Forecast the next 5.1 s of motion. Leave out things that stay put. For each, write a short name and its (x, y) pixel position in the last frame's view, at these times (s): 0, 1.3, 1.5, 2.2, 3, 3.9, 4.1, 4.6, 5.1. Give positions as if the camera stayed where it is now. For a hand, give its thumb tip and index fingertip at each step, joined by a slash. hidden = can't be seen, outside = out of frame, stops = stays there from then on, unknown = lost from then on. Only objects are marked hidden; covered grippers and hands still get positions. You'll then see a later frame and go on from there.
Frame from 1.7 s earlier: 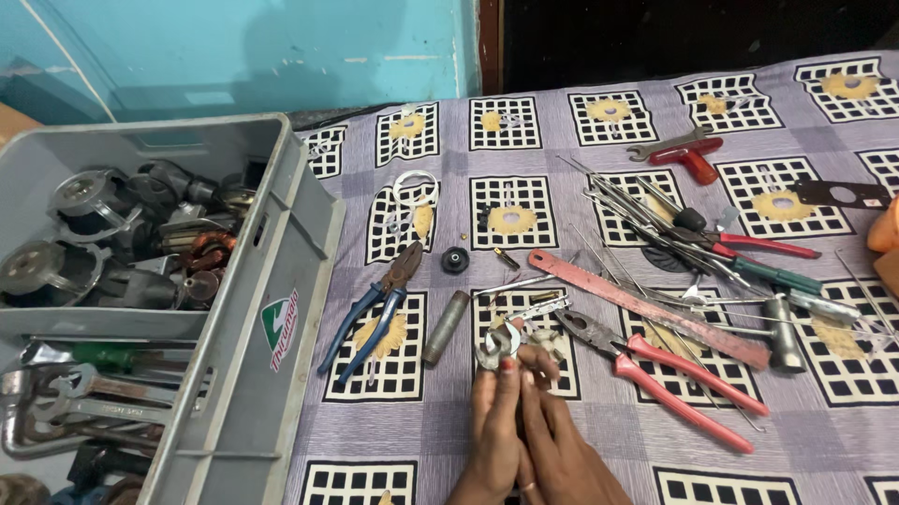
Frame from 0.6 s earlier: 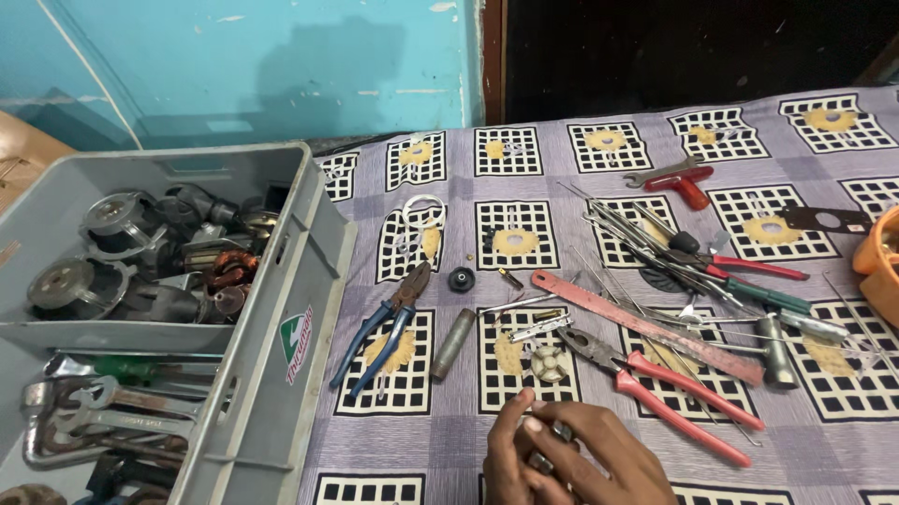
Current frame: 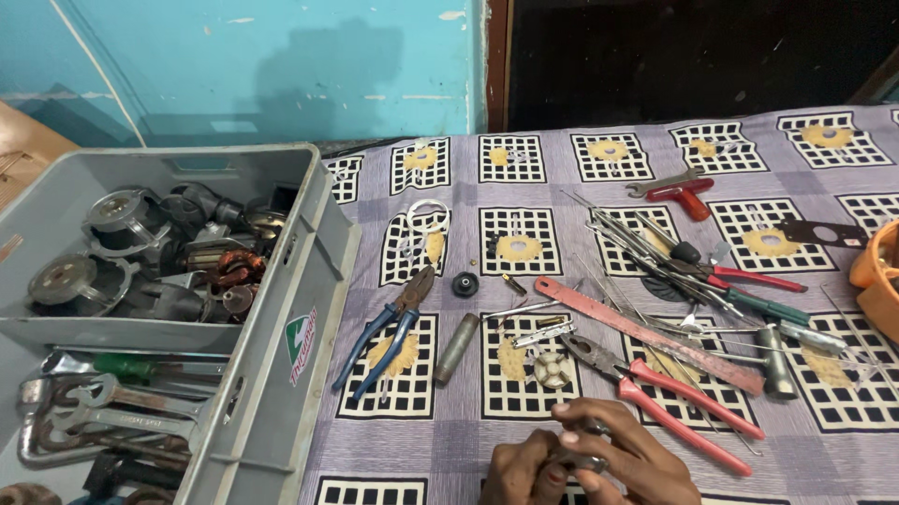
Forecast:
shiny silver open-end wrench: hidden hidden hidden hidden hidden (535, 425) (526, 432) (467, 446) (426, 393)
dull steel open-end wrench: (569, 463) (577, 471) (575, 469) (581, 468) (579, 466) (550, 428) (536, 432) (527, 423) hidden
left hand: (557, 465)/(560, 458) (546, 441)/(570, 490) (546, 440)/(568, 471) (554, 456)/outside (560, 449)/(565, 500) (542, 425)/(565, 432) (524, 408)/(548, 390) (465, 437)/(471, 444) (405, 416)/(413, 436)
right hand: (579, 467)/(567, 432) (614, 438)/(580, 415) (615, 435)/(582, 413) (615, 438)/(583, 414) (618, 435)/(583, 412) (567, 421)/(560, 386) (545, 451)/(544, 393) (555, 436)/(544, 397) (498, 428)/(499, 394)

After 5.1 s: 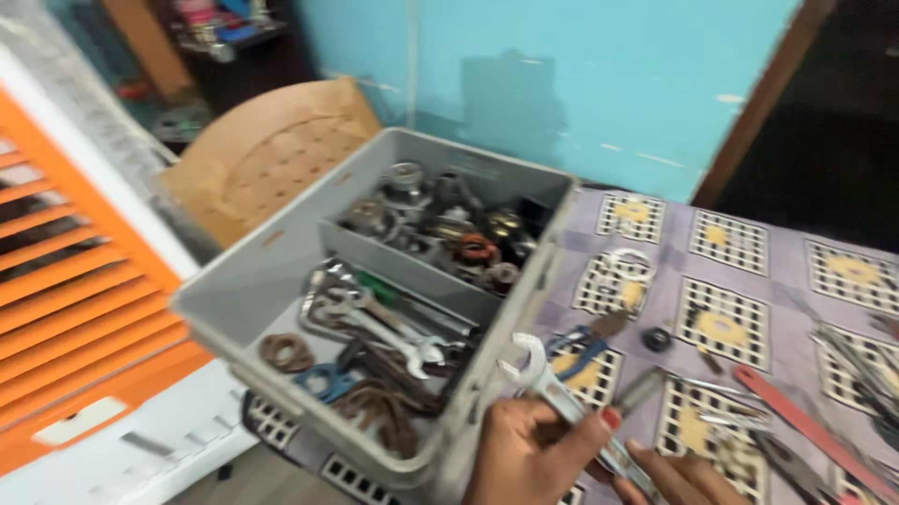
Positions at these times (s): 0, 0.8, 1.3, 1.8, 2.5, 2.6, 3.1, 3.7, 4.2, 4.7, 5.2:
shiny silver open-end wrench: (579, 417) (377, 320) (396, 310) (423, 295) stops
red hacksaw blade: (815, 438) (815, 438) (815, 438) (815, 438) (723, 396) (727, 395) (683, 348) (596, 283) (584, 261) (630, 288) (625, 287)
dark thin open-end wrench: hidden hidden hidden hidden (882, 348) (882, 348) (882, 348) (882, 348) outside (883, 389) (781, 409)
left hand: (604, 426)/(599, 447) (362, 303)/(348, 299) (295, 311)/(275, 303) (418, 403)/(410, 394) (669, 370)/(694, 351) (674, 372)/(694, 356) (659, 338)/(668, 340) (600, 314)/(598, 310) (582, 303)/(575, 295) (620, 315)/(618, 304) (614, 313)/(614, 303)
right hand: (629, 479)/(642, 445) (400, 326)/(405, 320) (328, 322)/(334, 325) (487, 349)/(482, 329) (822, 384)/(839, 361) (827, 386)/(841, 363) (898, 401)/outside (814, 436)/(813, 413) (827, 428)/(822, 426) (840, 423)/(842, 417) (766, 459)/(755, 435)

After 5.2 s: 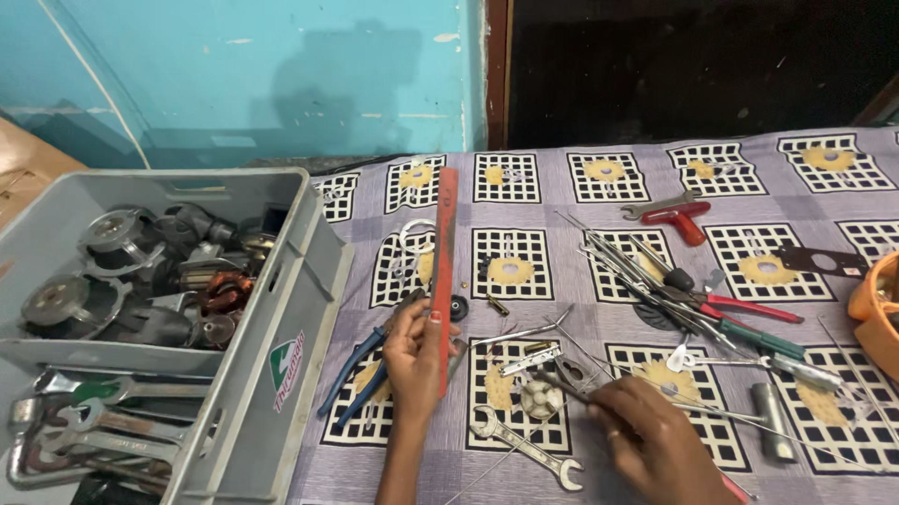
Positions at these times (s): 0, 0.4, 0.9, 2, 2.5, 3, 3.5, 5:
red hacksaw blade: (442, 283) (447, 281) (454, 287) (447, 284) (443, 282) (446, 283) (445, 284) (482, 277)
dark thin open-end wrench: (579, 394) (531, 490) stops
bunch of thin metal spokes: (618, 379) (618, 379) (618, 379) (677, 401) (657, 401) (560, 429) (560, 431) (569, 448)
left hand: (437, 316)/(439, 302) (438, 316)/(440, 303) (443, 320)/(445, 308) (438, 317)/(438, 303) (435, 312)/(437, 300) (437, 314)/(438, 301) (436, 314)/(438, 301) (463, 326)/(465, 310)
right hand: (601, 425)/(589, 402) (548, 497)/(544, 483) (565, 470)/(527, 432) (667, 381)/(680, 373) (677, 399)/(661, 371) (548, 450)/(528, 422) (541, 440)/(541, 421) (649, 318)/(641, 291)

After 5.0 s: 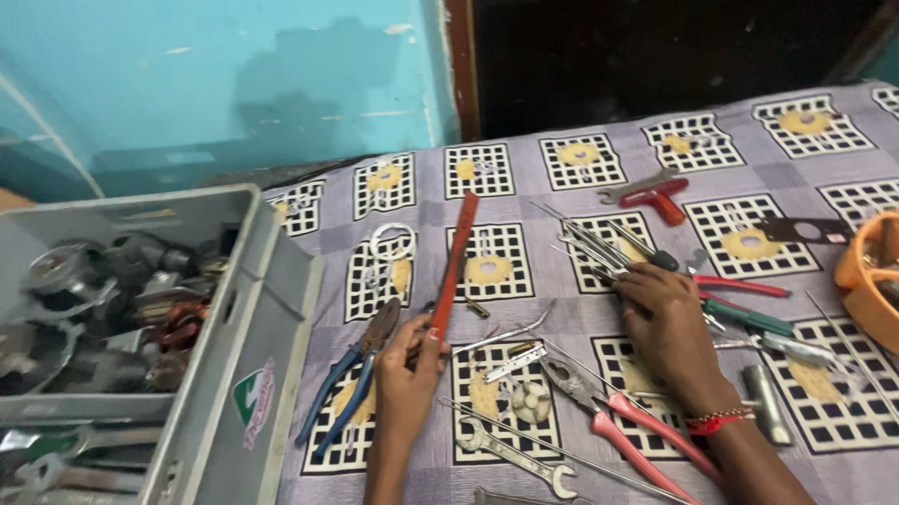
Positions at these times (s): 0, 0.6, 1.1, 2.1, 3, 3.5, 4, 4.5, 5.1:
red hacksaw blade: (451, 281) (436, 287) (424, 291) (466, 273) (548, 391) (592, 375) (438, 286) (393, 317) (372, 347)
bunch of thin metal spokes: (559, 452) (559, 452) (559, 452) (559, 452) (684, 184) (790, 174) (614, 408) (568, 407) hidden
left hand: (435, 333)/(437, 315) (426, 331)/(427, 315) (420, 331)/(419, 314) (448, 337)/(451, 320) (533, 373)/(529, 351) (582, 403)/(582, 380) (447, 333)/(451, 317) (420, 332)/(424, 316) (460, 380)/(452, 366)
right hand: (627, 309)/(617, 282) (549, 402)/(536, 381) (561, 360)/(556, 347) (571, 223)/(569, 224) (702, 146)/(689, 147) (804, 141)/(792, 147) (582, 383)/(586, 382) (531, 398)/(537, 390) (503, 428)/(488, 405)

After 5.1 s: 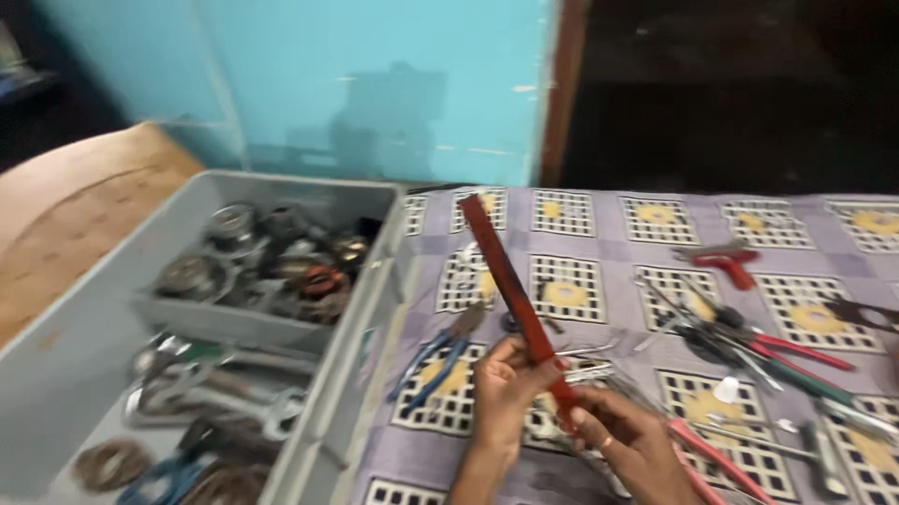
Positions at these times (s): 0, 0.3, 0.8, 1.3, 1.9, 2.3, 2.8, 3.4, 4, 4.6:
red hacksaw blade: (520, 309) (339, 357) (118, 466) (172, 499) outside (178, 423) (178, 423) (178, 423) (178, 423) hidden
bunch of thin metal spokes: hidden hidden hidden hidden hidden hidden (607, 436) (648, 418) (656, 384) (644, 393)
left hand: (563, 362)/(553, 351) (402, 345)/(403, 327) (156, 420)/(69, 405) (201, 450)/(198, 406) (241, 415)/(245, 415) outside/(110, 502) (494, 406)/(500, 386) (560, 383)/(565, 377) (621, 452)/(616, 409) (624, 468)/(636, 477)
right hand: (583, 421)/(569, 400) (496, 414)/(490, 395) (246, 446)/(253, 422) (262, 484)/(242, 459) (257, 453)/(264, 435) (460, 383)/(460, 361) (599, 448)/(589, 428) (652, 403)/(639, 387) (655, 390)/(641, 370) (656, 384)/(633, 372)

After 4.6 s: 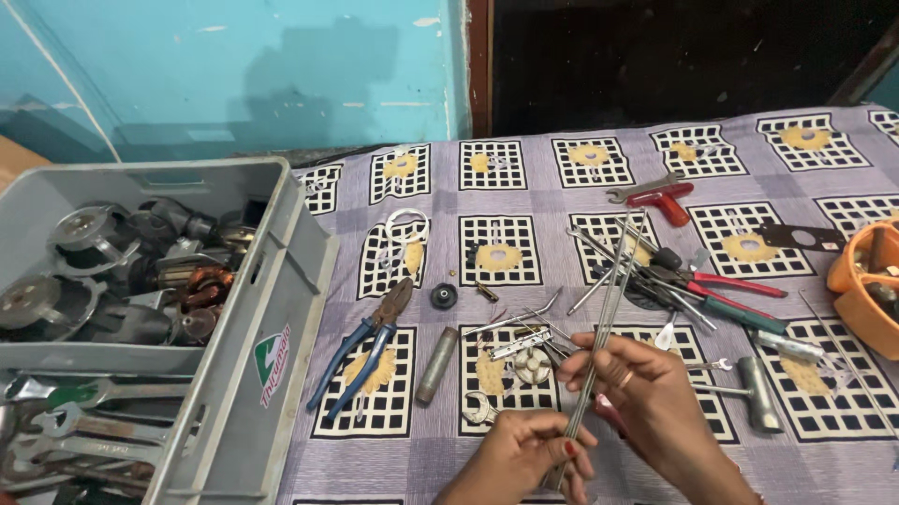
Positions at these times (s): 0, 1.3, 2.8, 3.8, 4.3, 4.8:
bunch of thin metal spokes: (593, 358) (581, 374) (615, 393) (596, 387) (600, 390) (587, 385)
left hand: (574, 444)/(587, 452) (562, 437)/(583, 439) (571, 413)/(577, 392) (615, 345)/(620, 337) (630, 338)/(630, 325) (582, 317)/(589, 317)
right hand: (600, 354)/(576, 343) (589, 361)/(572, 344) (634, 377)/(622, 382) (595, 393)/(578, 393) (591, 399)/(580, 413) (600, 383)/(574, 376)

